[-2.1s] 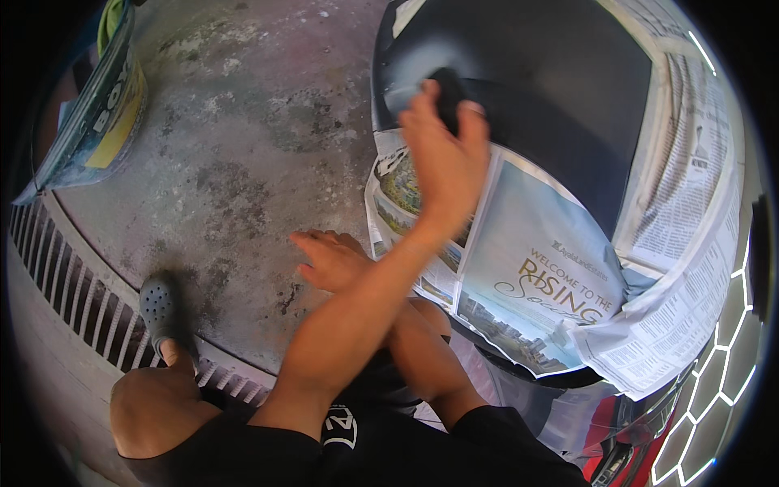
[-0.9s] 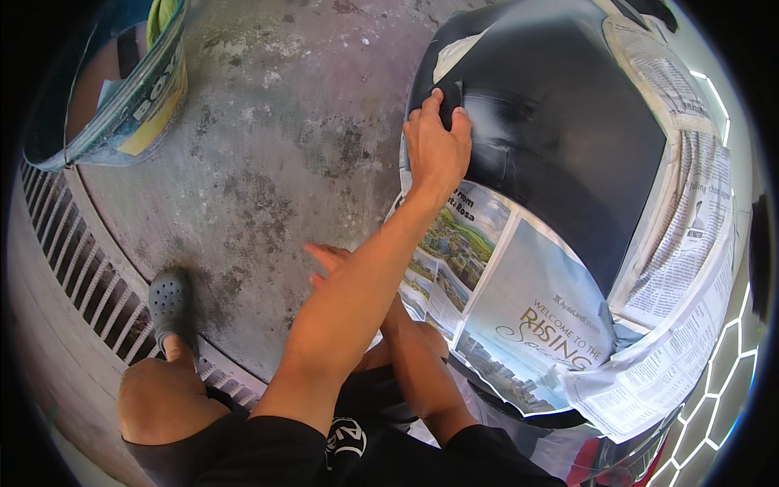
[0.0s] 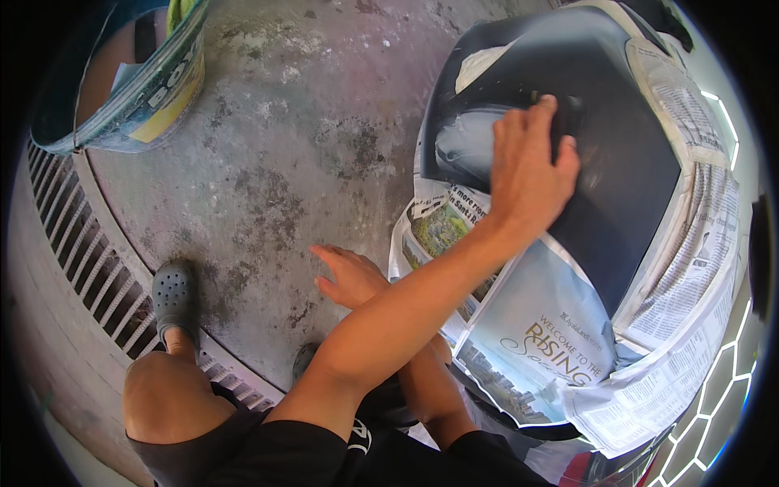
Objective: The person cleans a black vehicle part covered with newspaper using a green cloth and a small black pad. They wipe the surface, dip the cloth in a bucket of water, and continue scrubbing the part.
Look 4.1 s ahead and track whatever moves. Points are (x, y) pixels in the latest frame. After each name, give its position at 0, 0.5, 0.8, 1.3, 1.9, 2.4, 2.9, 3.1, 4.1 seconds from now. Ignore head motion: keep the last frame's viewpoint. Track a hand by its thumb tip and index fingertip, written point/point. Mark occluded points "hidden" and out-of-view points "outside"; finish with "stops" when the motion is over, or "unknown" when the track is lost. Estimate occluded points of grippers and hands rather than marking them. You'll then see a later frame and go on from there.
black sanding block: (559, 124) (432, 99) (457, 100) (554, 162) (457, 114) (483, 129) (493, 132) (570, 197) (561, 147)
left hand: (568, 145)/(541, 100) (450, 103)/(426, 89) (468, 103)/(444, 90) (542, 177)/(522, 130) (471, 122)/(446, 106) (494, 139)/(467, 108) (506, 150)/(477, 116) (557, 216)/(544, 170) (549, 162)/(532, 120)

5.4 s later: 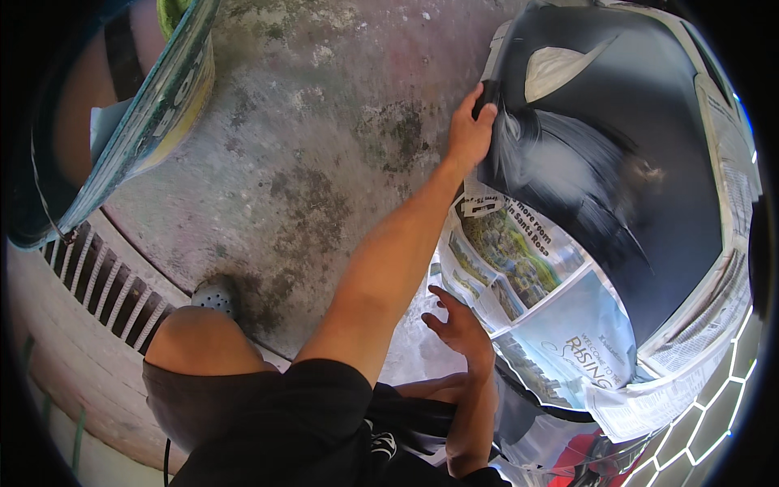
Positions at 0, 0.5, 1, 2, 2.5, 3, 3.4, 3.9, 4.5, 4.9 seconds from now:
black sanding block: (487, 99) (480, 104) (483, 171) (544, 220) (509, 171) (601, 226) (637, 202) (647, 184) (592, 118) (553, 160)
left hand: (491, 115)/(477, 96) (486, 110)/(473, 90) (488, 178)/(467, 152) (551, 242)/(535, 206) (536, 192)/(511, 167) (604, 251)/(597, 212) (635, 226)/(632, 183) (644, 205)/(635, 162) (606, 137)/(582, 99) (564, 177)/(543, 143)
right hand: (424, 317)/(431, 289) (418, 319)/(426, 289) (418, 310)/(421, 280) (417, 324)/(426, 289) (413, 319)/(415, 289) (410, 315)/(415, 285) (408, 321)/(413, 283) (415, 321)/(422, 288) (390, 311)/(397, 282) (403, 316)/(408, 290)

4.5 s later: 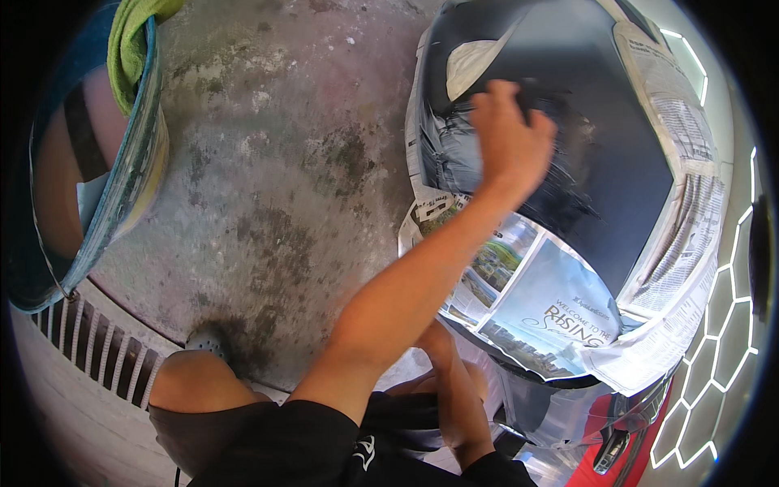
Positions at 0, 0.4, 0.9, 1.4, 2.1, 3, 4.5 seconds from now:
black sanding block: (522, 103) (494, 152) (483, 176) (427, 147) (421, 96) (351, 214) hidden
teal Boysen paint bucket: (91, 158) (91, 158) (91, 158) (91, 158) (91, 158) (66, 132) hidden
left hand: (539, 117)/(510, 88) (508, 165)/(482, 138) (487, 192)/(459, 166) (439, 156)/(417, 143) (425, 110)/(411, 96) (349, 205)/(336, 201) unknown
right hand: (375, 326)/(376, 297) (388, 328)/(387, 303) (386, 327)/(384, 293) (385, 327)/(384, 302) (383, 321)/(379, 293) (132, 172)/(147, 171) outside/(183, 21)

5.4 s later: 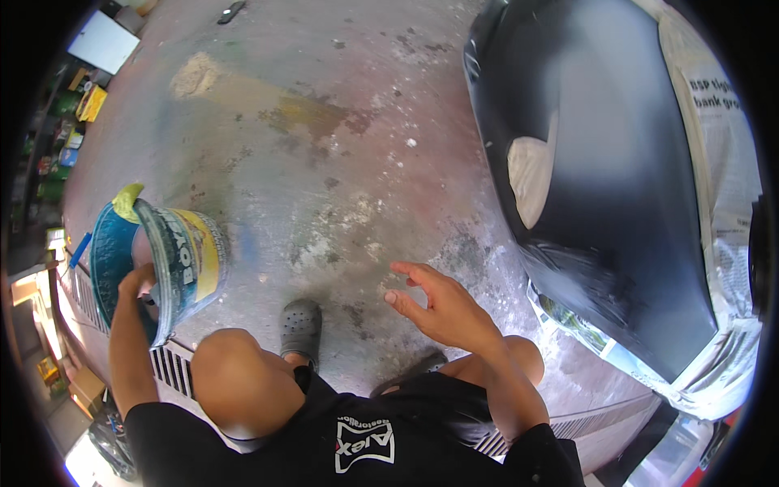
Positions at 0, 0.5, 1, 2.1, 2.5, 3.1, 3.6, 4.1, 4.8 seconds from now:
black sanding block: (239, 170) (300, 137) (503, 185) (502, 186) (500, 175) (475, 103) (497, 177) (501, 197) (485, 139)
left hand: (159, 283)/(156, 267) (303, 142)/(300, 122) (510, 193)/(494, 180) (508, 187)/(498, 174) (508, 181)/(492, 163) (482, 107)/(466, 94) (506, 180)/(490, 164) (506, 199)/(497, 184) (490, 138)/(480, 127)
right hand: (390, 297)/(397, 269) (441, 358)/(457, 315) (470, 366)/(496, 339) (454, 335)/(475, 310) (451, 343)/(472, 318) (447, 353)/(466, 323) (454, 357)/(477, 335) (453, 354)/(472, 336) (446, 351)/(463, 329)

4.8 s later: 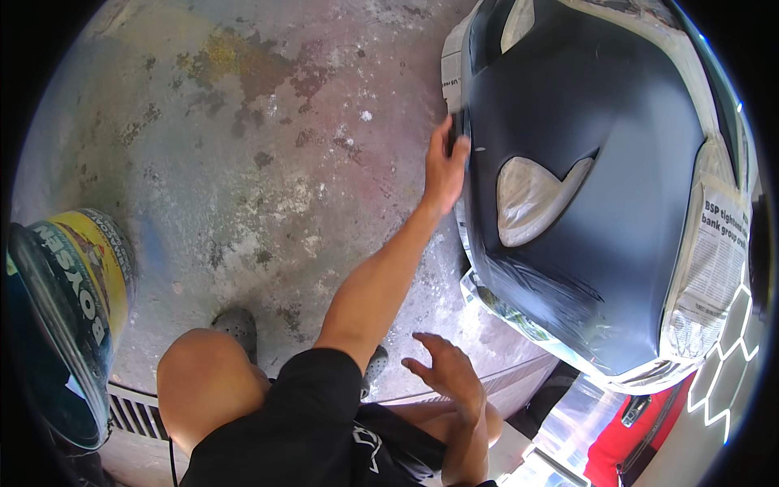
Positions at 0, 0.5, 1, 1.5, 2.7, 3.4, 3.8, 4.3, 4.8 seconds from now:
black sanding block: (456, 133) (462, 218) (463, 128) (455, 100) (483, 128) (451, 161) outside (37, 305) hidden
left hand: (466, 135)/(452, 117) (468, 220)/(456, 202) (471, 131)/(457, 115) (463, 107)/(450, 88) (491, 141)/(473, 113) (453, 167)/(449, 142) unknown
right hand: (405, 357)/(416, 331) (409, 360)/(418, 341) (409, 358)/(420, 337) (409, 356)/(418, 338) (405, 347)/(415, 323) (400, 349)/(412, 318) (386, 352)/(399, 313) (383, 369)/(391, 328) (416, 383)/(432, 343)

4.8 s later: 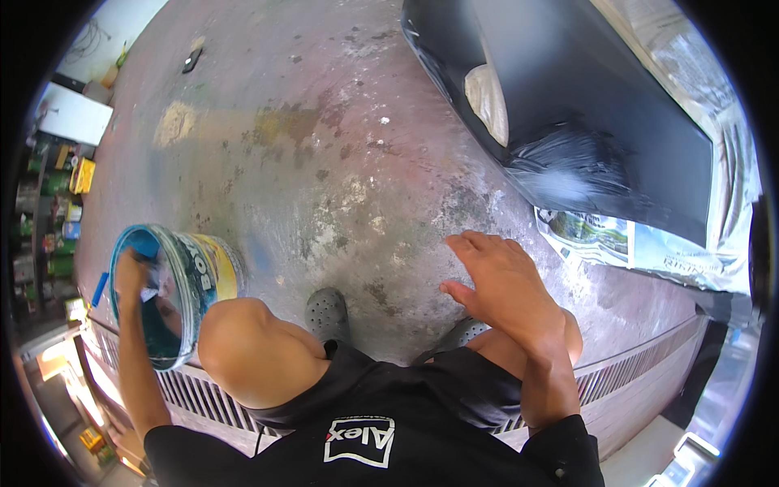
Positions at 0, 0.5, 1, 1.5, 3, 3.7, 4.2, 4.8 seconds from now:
small gray sandpaper piece: hidden (344, 122) hidden hidden hidden hidden (438, 61) (425, 59)
left hand: (140, 260)/(136, 256) (360, 109)/(359, 104) (499, 141)/(488, 141) (448, 72)/(442, 75) (465, 76)/(452, 53) (463, 80)/(450, 69) (437, 66)/(445, 58) (419, 65)/(424, 53)
right hand: (450, 286)/(453, 241) (474, 285)/(483, 244) (508, 294)/(525, 266) (488, 278)/(503, 254) (474, 270)/(488, 246) (482, 272)/(497, 249) (476, 273)/(490, 254) (473, 270)/(487, 248)

